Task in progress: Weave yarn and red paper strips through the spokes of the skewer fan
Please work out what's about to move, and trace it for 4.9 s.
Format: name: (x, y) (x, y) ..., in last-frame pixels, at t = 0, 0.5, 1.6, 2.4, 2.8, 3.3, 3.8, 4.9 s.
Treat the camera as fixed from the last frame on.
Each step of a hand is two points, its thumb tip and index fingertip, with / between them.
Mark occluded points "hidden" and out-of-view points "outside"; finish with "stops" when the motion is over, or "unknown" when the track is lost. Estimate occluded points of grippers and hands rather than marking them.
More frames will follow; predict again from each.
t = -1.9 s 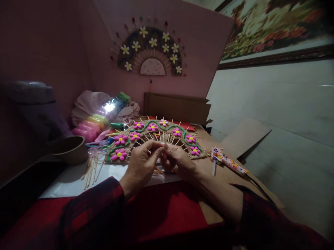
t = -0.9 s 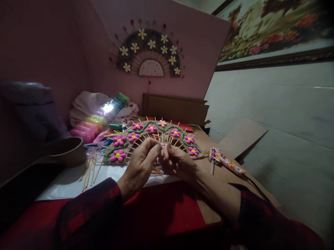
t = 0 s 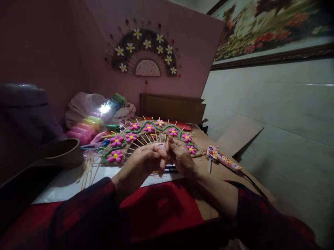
thread snips with dark blades: (170, 169) (170, 169) (170, 169) (170, 169) (170, 169) (170, 169) (170, 169) (172, 154)
small red bead: hidden hidden hidden (158, 155) (158, 160) (160, 149) (148, 152) (148, 139)
left hand: (163, 156)/(166, 158) (153, 154)/(154, 158) (150, 160)/(149, 165) (159, 149)/(150, 160) (160, 152)/(151, 162) (163, 152)/(162, 154) (155, 142)/(154, 145) (153, 139)/(151, 141)
right hand: (170, 138)/(168, 151) (164, 143)/(166, 153) (164, 146)/(164, 157) (160, 147)/(158, 155) (157, 151)/(159, 152) (165, 143)/(167, 145) (161, 152)/(161, 156) (178, 156)/(172, 154)

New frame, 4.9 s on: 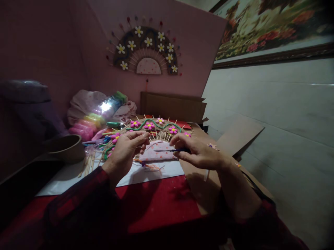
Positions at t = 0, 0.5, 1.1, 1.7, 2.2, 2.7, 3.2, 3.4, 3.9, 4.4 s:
thread snips with dark blades: (171, 150) (166, 139) (167, 140) (167, 140) (166, 141) (166, 141) (167, 132) (166, 133) (164, 159) (162, 171)
small red bead: (148, 135) (151, 134) (157, 138) (156, 137) (156, 137) (157, 139) (157, 139) (157, 140) (156, 135) (142, 124)
left hand: (152, 136)/(151, 138) (153, 135)/(154, 136) (159, 138)/(157, 145) (158, 138)/(157, 145) (157, 137)/(156, 146) (157, 137)/(157, 144) (158, 140)/(158, 141) (159, 141)/(158, 142) (156, 138)/(157, 139) (143, 126)/(143, 126)
right hand: (177, 153)/(171, 150) (170, 139)/(169, 145) (168, 143)/(167, 143) (168, 143)/(163, 140) (168, 144)/(163, 141) (168, 143)/(164, 142) (171, 137)/(168, 137) (170, 137)/(168, 135) (163, 165)/(164, 161) (166, 177)/(164, 169)

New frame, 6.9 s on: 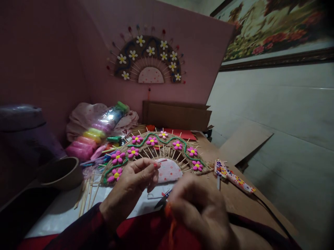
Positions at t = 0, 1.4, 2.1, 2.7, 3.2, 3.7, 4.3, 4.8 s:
orange yarn strand: (171, 221) (159, 165) (164, 164) (163, 164) (160, 165) (160, 164) (162, 165) (159, 167)
left hand: (158, 164)/(157, 174) (160, 163)/(156, 174) (158, 171)/(165, 181) (162, 171)/(164, 162) (161, 165)/(160, 170) (156, 158)/(152, 166) (156, 163)/(156, 160) (160, 165)/(161, 168)
right hand: (174, 204)/(168, 212) (163, 171)/(159, 171) (167, 167)/(165, 167) (168, 170)/(165, 171) (164, 172)/(162, 173) (165, 169)/(163, 171) (165, 166)/(164, 170) (162, 169)/(161, 174)

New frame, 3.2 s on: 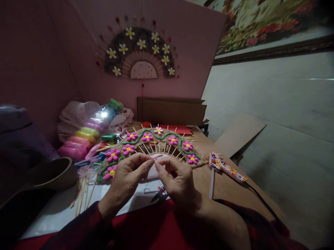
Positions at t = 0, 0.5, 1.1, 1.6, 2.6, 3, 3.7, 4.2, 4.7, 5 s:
left hand: (155, 160)/(154, 165) (149, 154)/(146, 162) (150, 159)/(150, 155) (153, 160)/(155, 163) (147, 155)/(149, 156) (148, 158)/(149, 161) (149, 163)/(152, 160) (150, 167)/(151, 161) (151, 169)/(152, 162) (153, 168)/(152, 162)
right hand: (158, 167)/(156, 168) (159, 164)/(157, 166) (158, 162)/(158, 165) (155, 164)/(155, 169) (157, 164)/(156, 166) (158, 168)/(156, 170) (157, 169)/(157, 172) (157, 169)/(159, 174) stops

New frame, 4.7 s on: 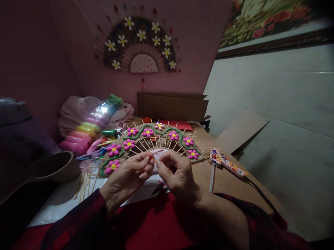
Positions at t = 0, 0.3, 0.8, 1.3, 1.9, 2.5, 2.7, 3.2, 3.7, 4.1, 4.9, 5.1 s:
left hand: (151, 162)/(152, 156) (153, 162)/(152, 156) (153, 162)/(153, 157) (153, 161)/(154, 157) (154, 162)/(153, 157) (152, 161)/(152, 157) (153, 162)/(153, 157) (153, 162)/(153, 158) (156, 162)/(156, 162) (155, 162)/(158, 156) (152, 158)/(153, 155) (152, 158)/(155, 154)
right hand: (157, 163)/(158, 168) (158, 162)/(160, 168) (159, 162)/(160, 168) (159, 162)/(160, 168) (158, 162)/(158, 166) (158, 161)/(159, 167) (158, 162)/(159, 167) (158, 161)/(159, 167) (158, 160)/(158, 162) (156, 161)/(154, 162) (160, 161)/(160, 166) (158, 162)/(159, 167)

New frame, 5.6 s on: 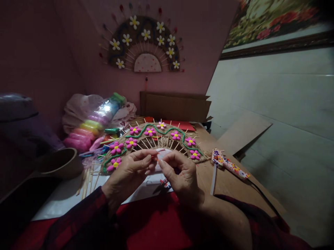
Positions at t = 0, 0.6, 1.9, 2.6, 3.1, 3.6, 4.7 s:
small red bead: (154, 157) (155, 158) (147, 154) (152, 156) (153, 157) hidden hidden
left hand: (156, 159)/(157, 154) (156, 160)/(154, 155) (149, 158)/(149, 148) (152, 157)/(153, 152) (156, 158)/(157, 157) (157, 155)/(156, 160) (156, 152)/(147, 166)
right hand: (161, 162)/(162, 168) (160, 163)/(160, 168) (159, 165)/(162, 171) (161, 163)/(161, 167) (160, 158)/(158, 160) (158, 161)/(157, 165) (156, 160)/(156, 163)

